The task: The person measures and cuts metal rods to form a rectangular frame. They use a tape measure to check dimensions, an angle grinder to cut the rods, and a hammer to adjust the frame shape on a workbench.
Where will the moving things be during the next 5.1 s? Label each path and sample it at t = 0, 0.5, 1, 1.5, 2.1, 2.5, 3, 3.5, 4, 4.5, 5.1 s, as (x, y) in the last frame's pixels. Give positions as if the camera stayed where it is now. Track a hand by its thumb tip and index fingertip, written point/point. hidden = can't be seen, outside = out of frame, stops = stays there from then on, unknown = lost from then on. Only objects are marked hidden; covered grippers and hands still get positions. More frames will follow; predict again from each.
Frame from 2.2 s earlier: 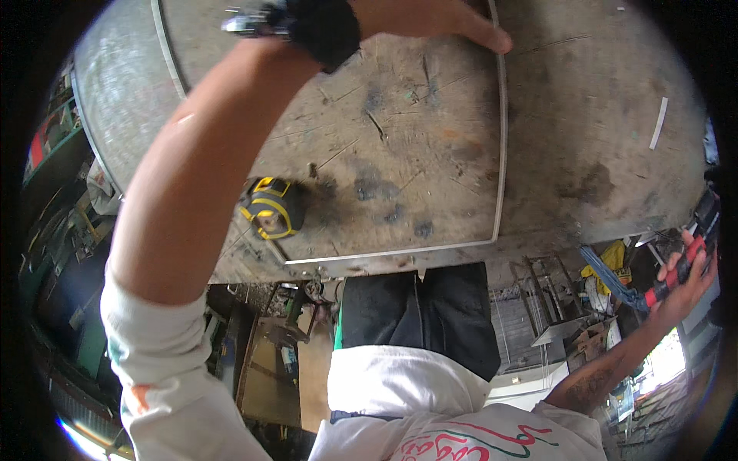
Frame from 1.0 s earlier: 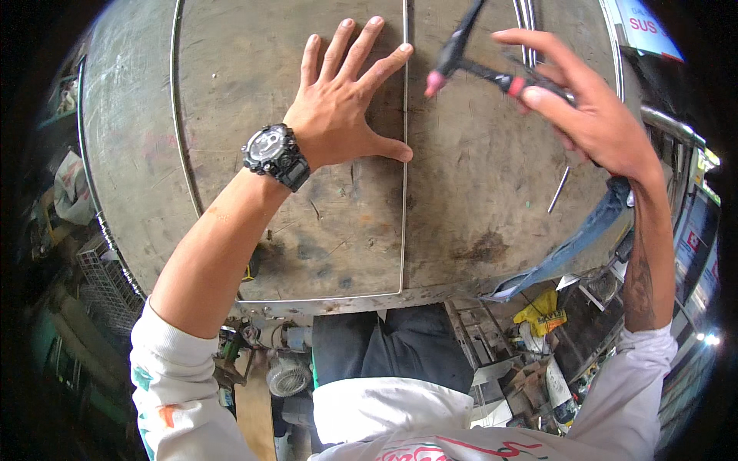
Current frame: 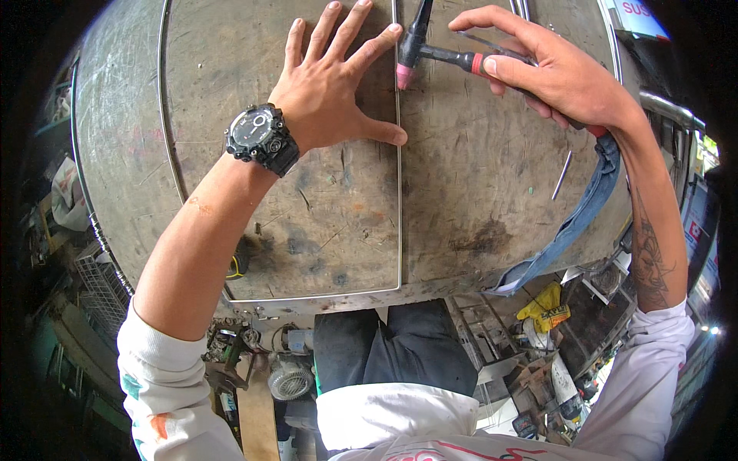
rectangular metal rod frame: (398, 95) (398, 95) (398, 95) (398, 95) (398, 95) (398, 95) (398, 95) (398, 95) (398, 95) (399, 84) (368, 35)
red and black welding torch: (476, 63) (475, 61) (482, 61) (489, 61) (501, 58) (507, 57) (506, 64) (557, 92) (583, 111) (575, 121) (575, 121)
right hand: (496, 68)/(466, 35) (485, 62)/(460, 28) (484, 69)/(447, 18) (508, 70)/(486, 28) (513, 71)/(480, 29) (526, 65)/(503, 24) (525, 74)/(496, 31) (522, 76)/(496, 32) (581, 110)/(572, 92) (424, 189)/(445, 174) (505, 366)/(478, 319)

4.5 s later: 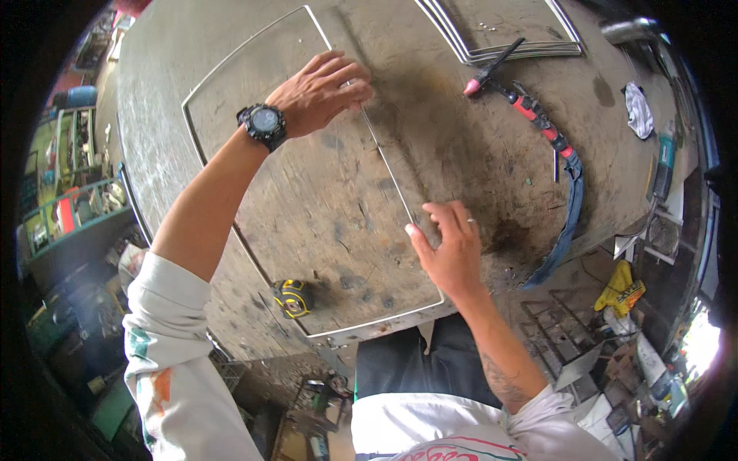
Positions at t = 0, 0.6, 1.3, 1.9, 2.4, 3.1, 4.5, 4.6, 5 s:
rectangular metal rod frame: (379, 148) (294, 175) (366, 315) (383, 316) (377, 330) (346, 429) (415, 309) (415, 310) (414, 325)
left hand: (353, 99)/(367, 88) (189, 136)/(163, 102) (304, 342)/(295, 331) (341, 337)/(330, 342) (316, 360)/(318, 345) (284, 451)/(264, 450) (384, 330)/(377, 324) (384, 330)/(378, 324) (377, 346)/(370, 339)
right hand: (414, 227)/(429, 209) (403, 336)/(403, 311) (421, 347)/(446, 330) (420, 323)/(461, 320) (428, 344)/(443, 331) outside (444, 313)/(460, 305) (446, 313)/(459, 304) (447, 329)/(460, 320)

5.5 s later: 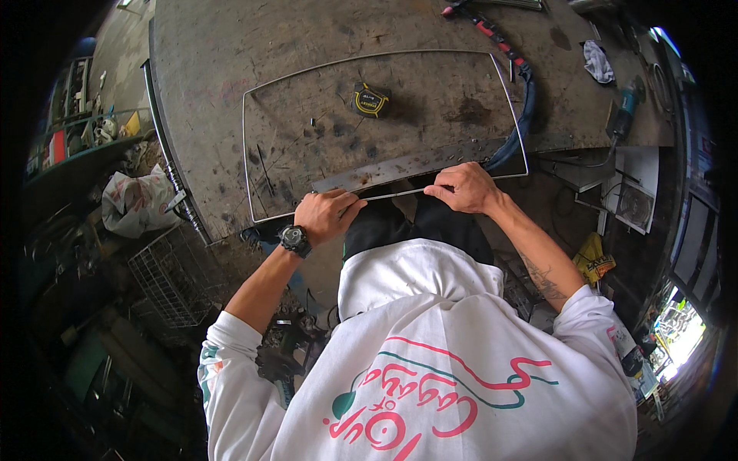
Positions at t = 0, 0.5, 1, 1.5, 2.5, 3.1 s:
rectangular metal rod frame: (395, 194) (398, 170) stops
red and black welding torch: (492, 33) (492, 33) (496, 38) (567, 49) (616, 252) (573, 215)
left hand: (362, 204)/(353, 203) (367, 183)/(362, 176) (391, 203)/(370, 173) (386, 205)/(365, 174) (399, 206)/(375, 171) (413, 220)/(390, 186)
right hand: (428, 191)/(442, 190) (429, 167)/(437, 162) (511, 68)/(526, 55) (559, 65)/(564, 70) (628, 236)/(643, 233) (580, 201)/(599, 189)

